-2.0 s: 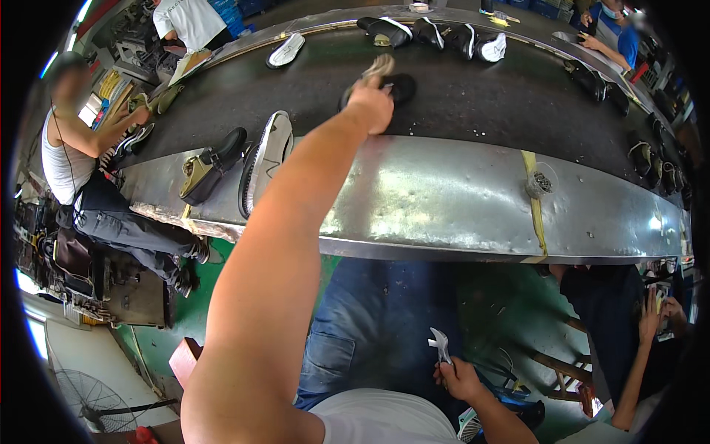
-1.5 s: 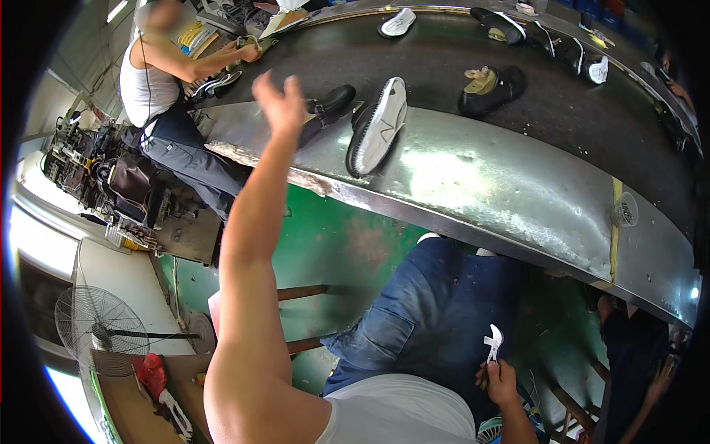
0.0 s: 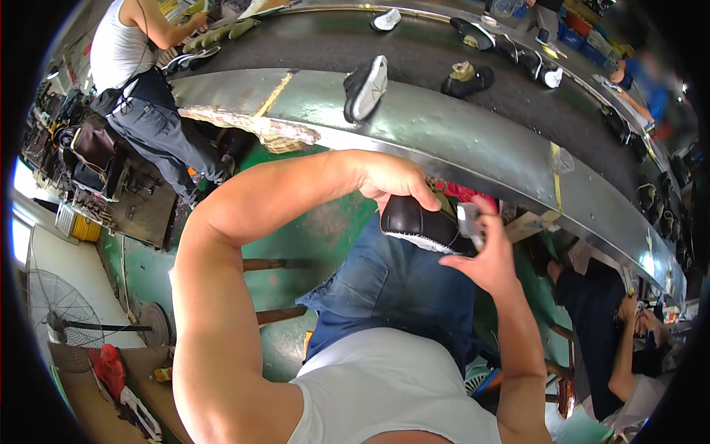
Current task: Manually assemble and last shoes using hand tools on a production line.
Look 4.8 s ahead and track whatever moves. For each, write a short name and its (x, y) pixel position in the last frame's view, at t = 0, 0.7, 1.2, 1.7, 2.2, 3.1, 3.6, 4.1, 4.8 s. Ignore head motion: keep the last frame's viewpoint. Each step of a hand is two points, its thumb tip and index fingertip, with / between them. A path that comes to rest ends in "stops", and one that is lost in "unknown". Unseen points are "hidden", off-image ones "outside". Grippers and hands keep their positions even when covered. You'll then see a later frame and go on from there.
metal lasting pliers: (470, 225) (470, 240) (468, 233) (501, 233) (507, 238) (501, 241) (489, 248) (477, 269) (482, 293)
black shoe on a last with white insole: (425, 223) (437, 247) (428, 246) (438, 251) (449, 250) (436, 270) (428, 270) (437, 252) (437, 248)
left hand: (436, 203)/(432, 211) (443, 231)/(434, 212) (413, 240)/(442, 241) (433, 277)/(427, 240) (438, 280)/(429, 231) (417, 243)/(446, 263) (414, 243)/(435, 258) (441, 286)/(442, 226) (424, 273)/(448, 233)
right hand: (445, 257)/(481, 223) (432, 272)/(442, 247) (444, 260)/(446, 246) (463, 248)/(477, 237) (471, 254)/(483, 239) (466, 256)/(475, 249) (444, 271)/(463, 256) (431, 277)/(459, 258) (445, 283)/(461, 273)

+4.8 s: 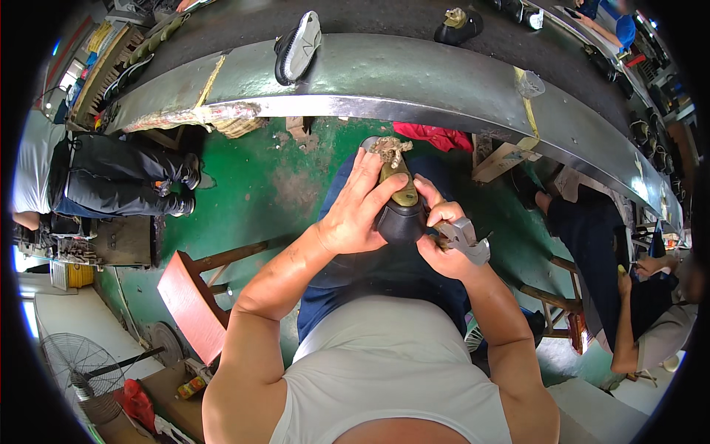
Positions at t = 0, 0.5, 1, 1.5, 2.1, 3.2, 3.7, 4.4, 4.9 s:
metal lasting pliers: (460, 238) (424, 275) (415, 277) (417, 251) (428, 194) (484, 154) (481, 162) (504, 108) (494, 162)
black shoe on a last with white insole: (397, 194) (402, 195) (402, 189) (397, 149) (421, 113) (414, 125) (409, 130) (441, 75) (464, 142)
left hand: (392, 224)/(405, 175) (400, 224)/(408, 173) (397, 219)/(407, 168) (397, 187)/(411, 133) (420, 149)/(432, 90) (419, 160)/(405, 137) (418, 170)/(404, 157) (453, 114)/(438, 41) (481, 83)/(483, 96)
right hand: (417, 232)/(430, 219) (426, 237)/(433, 231) (426, 231)/(435, 231) (431, 203)/(439, 203) (447, 159)/(452, 153) (442, 163)/(457, 157) (434, 175)/(454, 164) (461, 119)/(474, 116) (485, 177)/(458, 161)

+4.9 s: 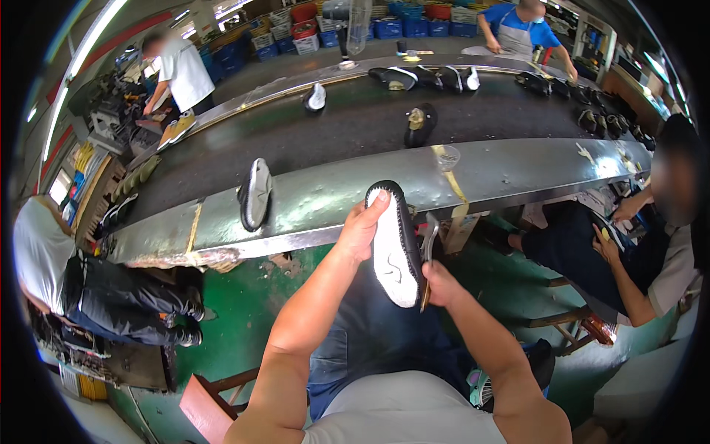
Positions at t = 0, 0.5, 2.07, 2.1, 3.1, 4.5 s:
metal lasting pliers: (428, 246) (456, 297) (485, 286) (484, 287) (542, 231) (352, 177)
black shoe on a last with white insole: (394, 243) (475, 253) (481, 248) (481, 248) (536, 182) (508, 167)
left hand: (385, 194)/(396, 199) (487, 219)/(489, 206) (491, 243)/(485, 208) (491, 244)/(486, 210) (349, 305)/(351, 297) (329, 114)/(317, 118)
right hand: (421, 263)/(401, 257) (443, 288)/(450, 265) (455, 288)/(472, 276) (455, 289)/(470, 277) (520, 218)/(527, 219) (360, 185)/(361, 171)

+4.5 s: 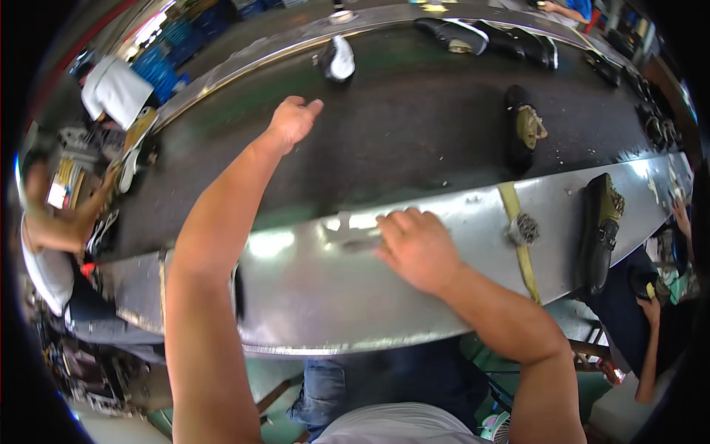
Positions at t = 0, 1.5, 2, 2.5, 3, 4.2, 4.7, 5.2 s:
metal lasting pliers: (366, 239) (464, 358) (475, 398) (418, 421) (427, 390) (447, 425) (427, 383) (423, 378)
black shoe on a last with loose white edging: (337, 60) (411, 437) (405, 423) (397, 432) (400, 418) outside (393, 425) (397, 415)
left hand: (319, 102)/(301, 105) (394, 435)/(384, 404) (409, 403)/(397, 362) (385, 407)/(383, 378) (397, 387)/(401, 364) outside (399, 422)/(380, 399) (382, 405)/(390, 394)
right hand: (380, 253)/(382, 226) (455, 378)/(463, 365) (466, 420)/(462, 407) (427, 443)/(420, 432) (427, 404)/(431, 400) outside/(435, 433) (407, 420)/(417, 397) (416, 408)/(425, 391)

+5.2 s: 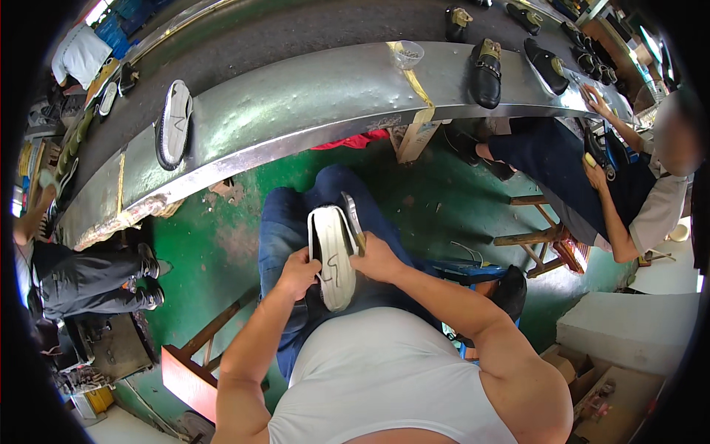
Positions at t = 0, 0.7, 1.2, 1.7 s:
metal lasting pliers: (354, 222) (361, 259) (360, 257) (373, 241)
black shoe on a last with loose white edging: (332, 256) (349, 248) (346, 240) (352, 241)
left hand: (318, 261)/(326, 251) (343, 281)/(327, 248) (319, 244)/(323, 241) (342, 254)/(338, 230)
right hand: (352, 256)/(359, 242) (387, 260)/(379, 243) (383, 266)/(377, 249) (390, 254)/(393, 247)

